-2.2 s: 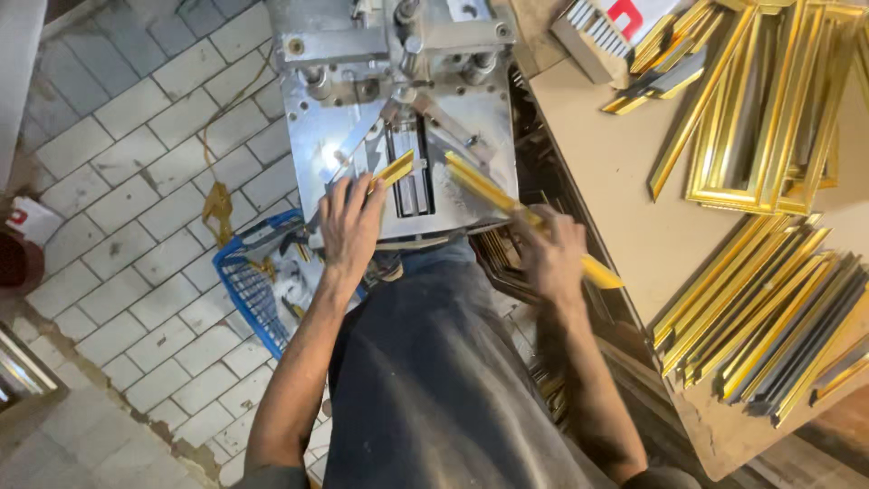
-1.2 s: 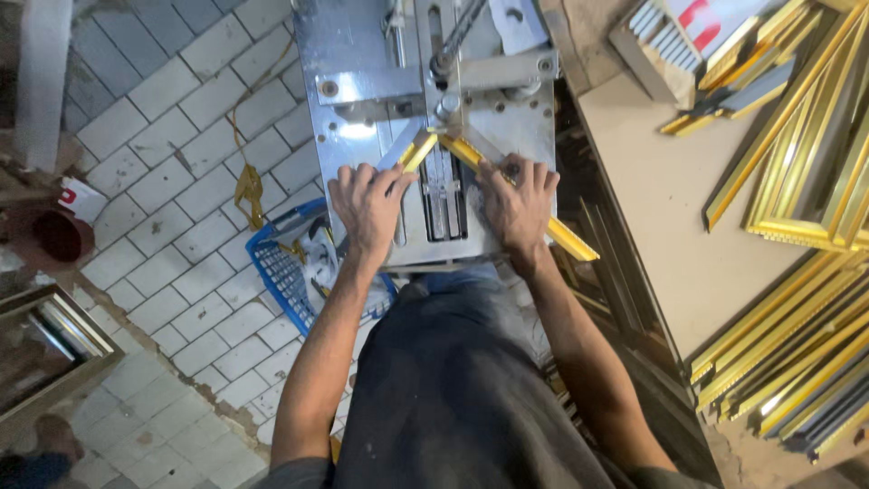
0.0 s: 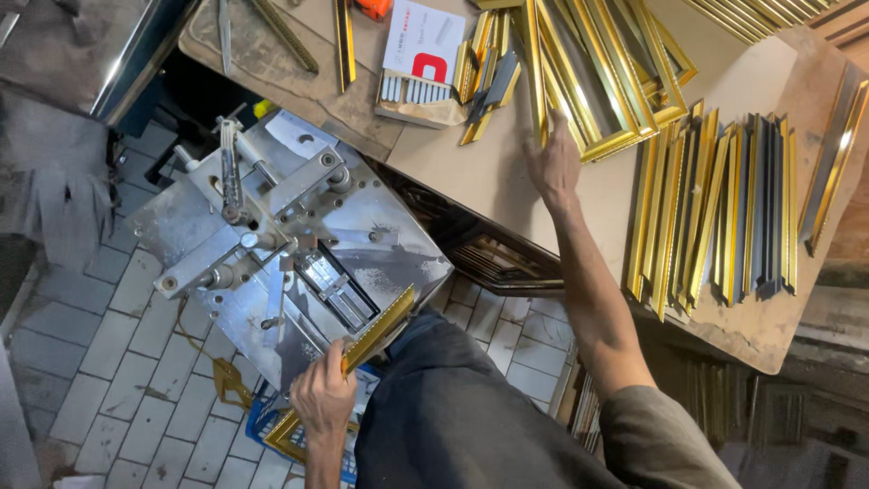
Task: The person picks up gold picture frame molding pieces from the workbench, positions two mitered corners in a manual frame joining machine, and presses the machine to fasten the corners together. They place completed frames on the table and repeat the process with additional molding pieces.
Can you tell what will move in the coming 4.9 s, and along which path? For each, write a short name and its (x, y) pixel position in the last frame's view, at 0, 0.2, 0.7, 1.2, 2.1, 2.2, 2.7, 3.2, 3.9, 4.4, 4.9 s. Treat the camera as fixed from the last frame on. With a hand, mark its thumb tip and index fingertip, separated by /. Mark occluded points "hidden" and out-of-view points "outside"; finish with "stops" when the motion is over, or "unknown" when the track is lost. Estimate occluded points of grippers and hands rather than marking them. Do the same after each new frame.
short gold molding piece: (285, 448) (300, 429) outside (291, 469) (283, 448) (285, 450) (277, 444) (302, 357) (334, 243) stops
long gold molding piece: (348, 361) (364, 356) (356, 407) (295, 356) (286, 346) (289, 345) (302, 338) outside (349, 331) (348, 345) (346, 338)
L-shaped gold frame half: (538, 75) (583, 84) (374, 321) (367, 366) (345, 334) (344, 334) (351, 367) outside (278, 349) stops
left hand: (339, 357)/(337, 340) (364, 337)/(354, 323) (354, 398)/(344, 394) (313, 345)/(296, 326) (309, 296)/(294, 288) (309, 294)/(295, 287) (300, 414)/(266, 433) outside (310, 299)/(293, 288) (307, 293)/(291, 286) (308, 293)/(283, 282)
right hand: (532, 130)/(554, 118) (532, 170)/(521, 178) (399, 291)/(406, 239) (383, 298)/(365, 272) (367, 271)/(366, 240) (368, 266)/(360, 236) (366, 291)/(372, 265) (361, 278)/(352, 237) (360, 280)/(349, 250) (364, 279)/(352, 252) (359, 275)/(343, 250)

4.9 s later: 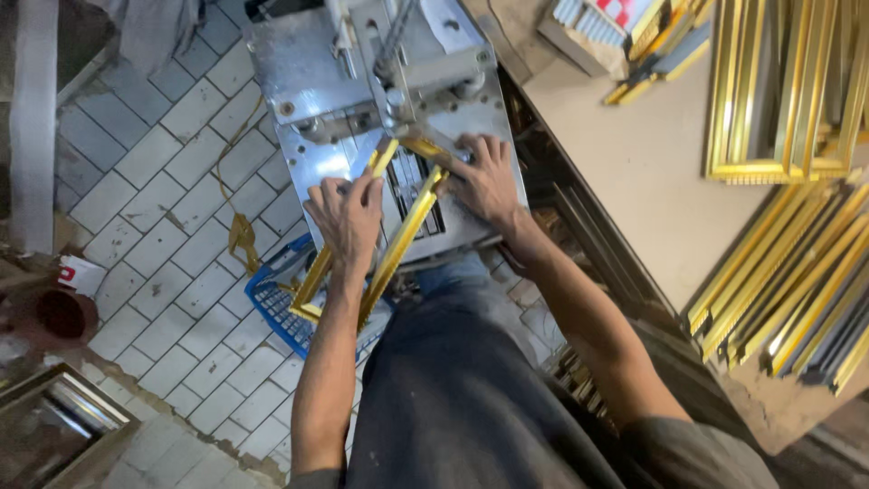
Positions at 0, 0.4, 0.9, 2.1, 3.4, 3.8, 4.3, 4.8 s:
short gold molding piece: (428, 151) (477, 227) hidden hidden hidden hidden hidden hidden
long gold molding piece: (401, 244) (389, 330) (830, 112) (814, 61) hidden hidden hidden hidden
L-shaped gold frame half: (344, 224) (399, 259) (753, 87) (762, 77) stops
short gold molding piece: hidden hidden hidden (388, 246) (375, 168) (378, 169) (378, 165) (412, 201)
long gold molding piece: hidden hidden hidden hidden (480, 184) (482, 187) (484, 184) (511, 228)
left hand: (381, 186)/(366, 165) (358, 286)/(323, 291) (379, 227)/(355, 209) (391, 250)/(375, 235) (383, 183)/(369, 170) (384, 186)/(368, 177) (379, 185)/(367, 177) (360, 205)/(353, 192)
right hand: (436, 191)/(434, 160) (455, 292)/(434, 276) (744, 104)/(783, 76) (834, 281)/outside (466, 189)/(465, 171) (444, 178)/(445, 163) (443, 173)/(441, 156) (568, 263)/(558, 244)

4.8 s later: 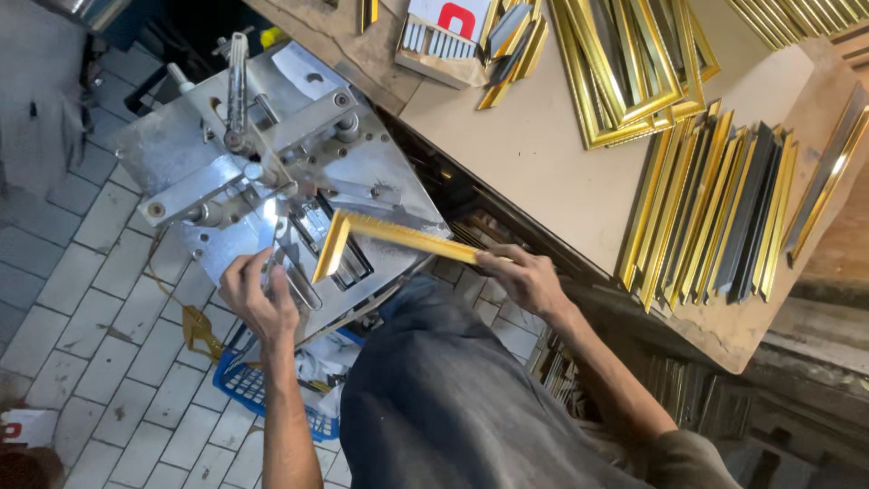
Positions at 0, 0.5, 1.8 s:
short gold molding piece: (330, 246) hidden outside
long gold molding piece: (428, 243) (598, 81) (598, 81)
left hand: (280, 266)/(271, 255) (277, 273)/(263, 262) (316, 314)/(311, 305)
right hand: (497, 255)/(481, 241) (534, 79)/(561, 73) (714, 225)/(709, 239)

